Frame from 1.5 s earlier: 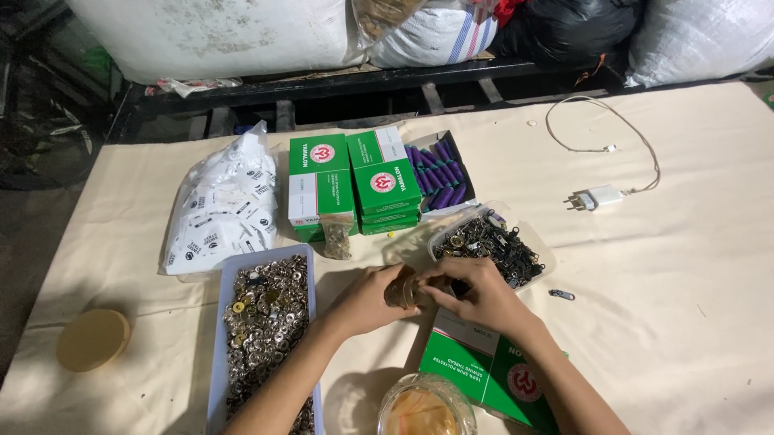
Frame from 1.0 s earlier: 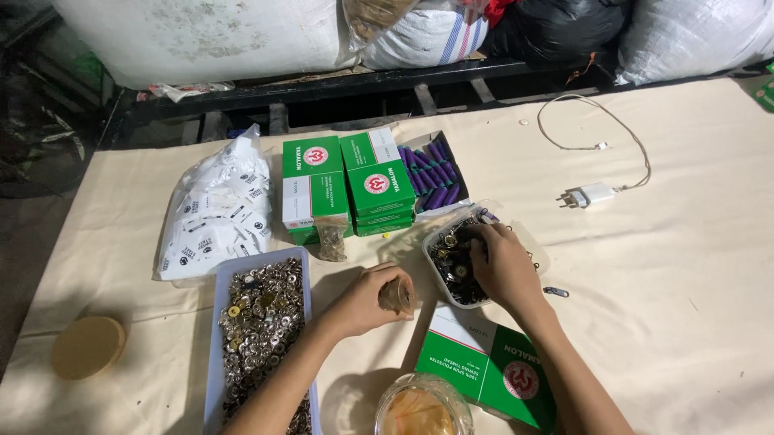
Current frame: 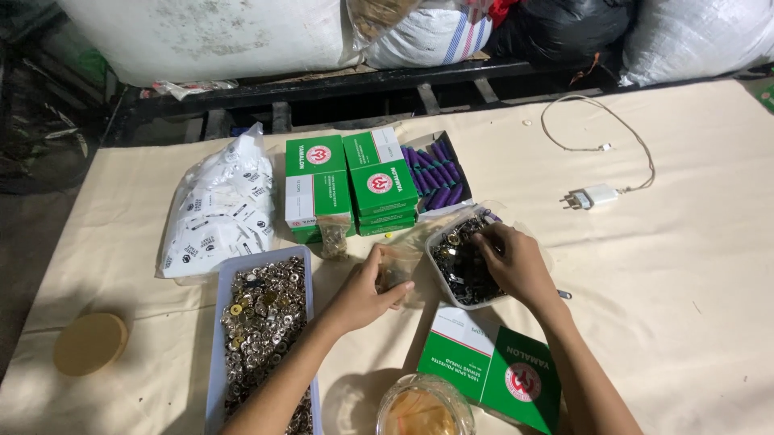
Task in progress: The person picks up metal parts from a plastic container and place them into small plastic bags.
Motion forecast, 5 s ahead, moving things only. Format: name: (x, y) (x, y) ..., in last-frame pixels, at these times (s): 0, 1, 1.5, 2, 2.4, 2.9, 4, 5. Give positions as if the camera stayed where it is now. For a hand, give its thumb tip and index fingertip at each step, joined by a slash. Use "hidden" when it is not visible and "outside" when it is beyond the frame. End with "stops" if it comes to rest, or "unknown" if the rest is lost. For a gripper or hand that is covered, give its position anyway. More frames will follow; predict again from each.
small clear plastic bag: (397, 268) (398, 272) (401, 276) (404, 274) (379, 257) (379, 260) (390, 263) (391, 265)
small metal part: hidden (460, 232) (420, 271) hidden hidden hidden hidden hidden
left hand: (404, 282)/(397, 260) (408, 290)/(401, 266) (412, 283)/(403, 277) (414, 295)/(404, 282) (394, 256)/(383, 247) (390, 250)/(388, 271) (408, 270)/(390, 261) (406, 270)/(401, 269)
right hand: (479, 239)/(477, 234) (461, 236)/(458, 231) (427, 277)/(422, 271) (429, 272)/(424, 263) (484, 239)/(479, 227) (479, 253)/(461, 237) (477, 243)/(466, 230) (460, 244)/(459, 237)

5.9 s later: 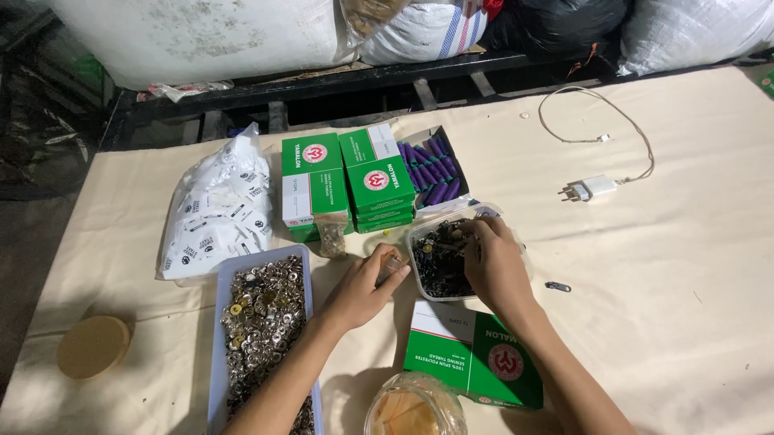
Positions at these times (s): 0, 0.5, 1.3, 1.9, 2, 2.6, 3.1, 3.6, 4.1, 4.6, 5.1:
right hand: (474, 239)/(463, 227) (469, 230)/(461, 229) (471, 232)/(467, 220) (482, 235)/(467, 228) (477, 240)/(464, 228) (469, 243)/(464, 228) (489, 229)/(478, 223) (472, 236)/(474, 229) (486, 227)/(485, 219) (471, 238)/(470, 229) (446, 239)/(451, 223)

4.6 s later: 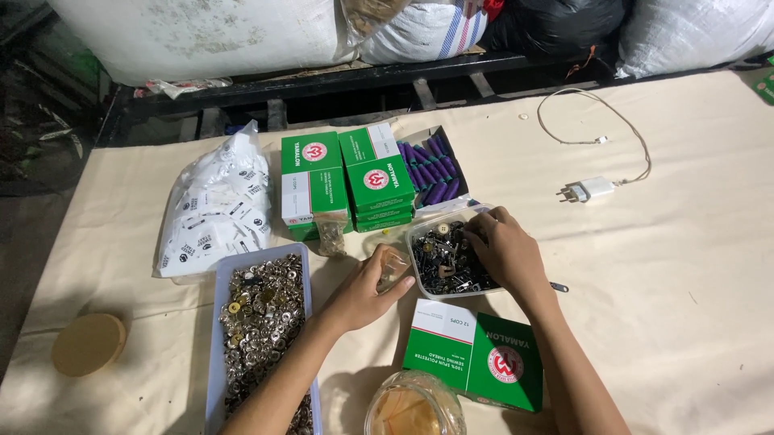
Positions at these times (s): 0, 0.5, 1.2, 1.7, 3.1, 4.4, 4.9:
small metal part: hidden (441, 232) (421, 267) hidden hidden hidden hidden
left hand: (409, 281)/(399, 264) (408, 274)/(404, 263) (416, 287)/(406, 262) (407, 272)/(408, 260) (396, 261)/(385, 251) (400, 268)/(393, 259) (409, 277)/(396, 251)
right hand: (470, 238)/(470, 229) (446, 239)/(451, 223) (426, 267)/(422, 257) (427, 251)/(423, 245) (453, 244)/(447, 229) (433, 270)/(419, 254) (442, 250)/(438, 251)

